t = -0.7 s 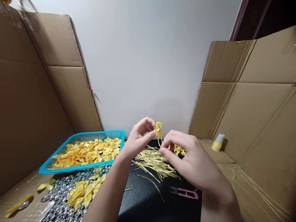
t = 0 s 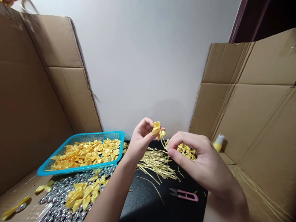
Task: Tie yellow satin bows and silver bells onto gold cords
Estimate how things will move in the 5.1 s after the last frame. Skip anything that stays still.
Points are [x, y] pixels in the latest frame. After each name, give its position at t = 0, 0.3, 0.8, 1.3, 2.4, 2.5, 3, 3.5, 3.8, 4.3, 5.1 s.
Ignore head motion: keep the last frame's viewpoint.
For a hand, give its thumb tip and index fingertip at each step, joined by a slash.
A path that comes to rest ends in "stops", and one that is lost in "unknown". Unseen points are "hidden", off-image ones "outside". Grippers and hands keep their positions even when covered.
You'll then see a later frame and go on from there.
yellow satin bow with silver bell and cord: [157, 129] [161, 131] [160, 131] [162, 129] [164, 132] [162, 133] [160, 139] [164, 130] [163, 130] [163, 129] [162, 133]
left hand: [160, 131]/[152, 128] [164, 134]/[158, 129] [164, 136]/[166, 129] [164, 136]/[166, 123] [164, 138]/[162, 140] [164, 138]/[162, 141] [162, 133]/[161, 138] [166, 134]/[162, 133] [165, 132]/[164, 134] [167, 135]/[162, 131] [161, 135]/[159, 135]
right hand: [170, 148]/[172, 156] [166, 137]/[168, 139] [169, 135]/[169, 140] [165, 138]/[159, 137] [166, 131]/[165, 132] [165, 132]/[164, 133] [161, 135]/[162, 122] [168, 129]/[169, 122] [167, 130]/[167, 124] [169, 129]/[171, 132] [173, 131]/[170, 131]

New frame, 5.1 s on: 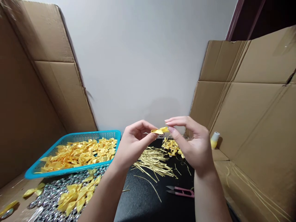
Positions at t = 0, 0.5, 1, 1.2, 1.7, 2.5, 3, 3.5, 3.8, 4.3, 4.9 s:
yellow satin bow with silver bell and cord: [160, 131] [162, 137] [157, 127] [156, 127] [151, 123] [154, 127] [159, 135] [159, 129] [157, 129] [154, 126] [156, 126]
left hand: [158, 133]/[157, 133] [161, 138]/[162, 137] [156, 132]/[155, 129] [156, 132]/[154, 129] [151, 127]/[150, 125] [154, 132]/[153, 130] [159, 138]/[158, 134] [158, 134]/[155, 132] [157, 135]/[154, 133] [151, 128]/[149, 127] [155, 129]/[154, 125]
right hand: [171, 129]/[168, 129] [167, 135]/[163, 138] [165, 146]/[164, 151] [169, 134]/[168, 140] [158, 149]/[158, 151] [166, 131]/[163, 133] [165, 135]/[164, 137] [163, 134]/[164, 134] [161, 132]/[162, 134] [170, 132]/[172, 138] [161, 135]/[153, 134]

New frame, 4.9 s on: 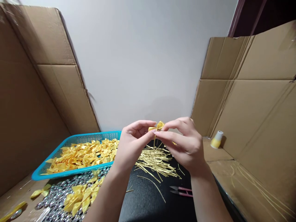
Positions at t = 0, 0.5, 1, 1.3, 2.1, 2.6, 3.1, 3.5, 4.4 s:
yellow satin bow with silver bell and cord: [158, 127] [158, 128] [158, 129] [158, 128] [158, 135] [155, 134] [155, 128] [158, 133] [160, 135]
left hand: [158, 130]/[156, 126] [158, 131]/[157, 126] [161, 133]/[160, 129] [161, 132]/[159, 127] [161, 133]/[158, 134] [163, 135]/[159, 133] [155, 128]/[150, 129] [157, 133]/[152, 131] [157, 137]/[155, 136]
right hand: [163, 136]/[155, 135] [165, 132]/[163, 131] [163, 133]/[162, 132] [163, 133]/[161, 134] [162, 132]/[159, 131] [161, 133]/[155, 129] [158, 134]/[161, 143] [168, 137]/[175, 153] [172, 133]/[176, 147]

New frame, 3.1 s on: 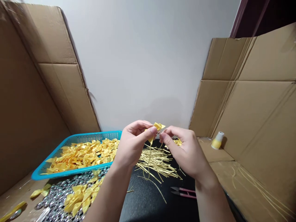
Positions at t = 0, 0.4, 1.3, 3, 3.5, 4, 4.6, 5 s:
yellow satin bow with silver bell and cord: [158, 128] [161, 134] [163, 136] outside outside outside outside outside
left hand: [158, 128]/[152, 129] [161, 133]/[154, 132] [160, 138]/[158, 137] outside outside outside outside/[164, 216] outside
right hand: [161, 135]/[163, 144] [172, 138]/[178, 154] [175, 134]/[179, 148] unknown

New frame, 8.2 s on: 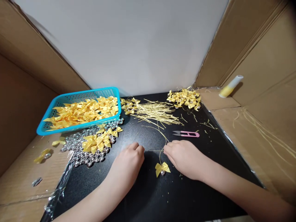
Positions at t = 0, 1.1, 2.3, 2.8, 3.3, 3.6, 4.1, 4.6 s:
curved gold cord: [153, 151] [157, 149] [132, 165] stops
pink thread snips: [187, 134] [187, 134] [174, 133] [159, 151] [159, 152] [159, 151] [177, 127] [158, 150]
left hand: [139, 151]/[143, 158] [154, 150]/[150, 152] [150, 148]/[144, 151] stops
right hand: [166, 153]/[168, 157] [163, 148]/[167, 146] [174, 135]/[172, 136] [160, 150]/[153, 153] [160, 150]/[153, 152] [159, 150]/[154, 153] [175, 131]/[173, 130] [160, 149]/[155, 153]

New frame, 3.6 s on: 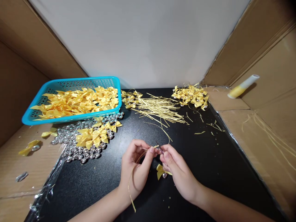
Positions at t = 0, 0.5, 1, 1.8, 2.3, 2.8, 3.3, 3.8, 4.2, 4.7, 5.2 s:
pink thread snips: [163, 152] [185, 127] [163, 152] stops
right hand: [164, 151]/[156, 153] [181, 131]/[178, 130] [164, 150]/[157, 153] [165, 150]/[159, 152] [164, 151]/[158, 153] [164, 151]/[158, 153] [165, 150]/[160, 152] [164, 152]/[157, 152] stops

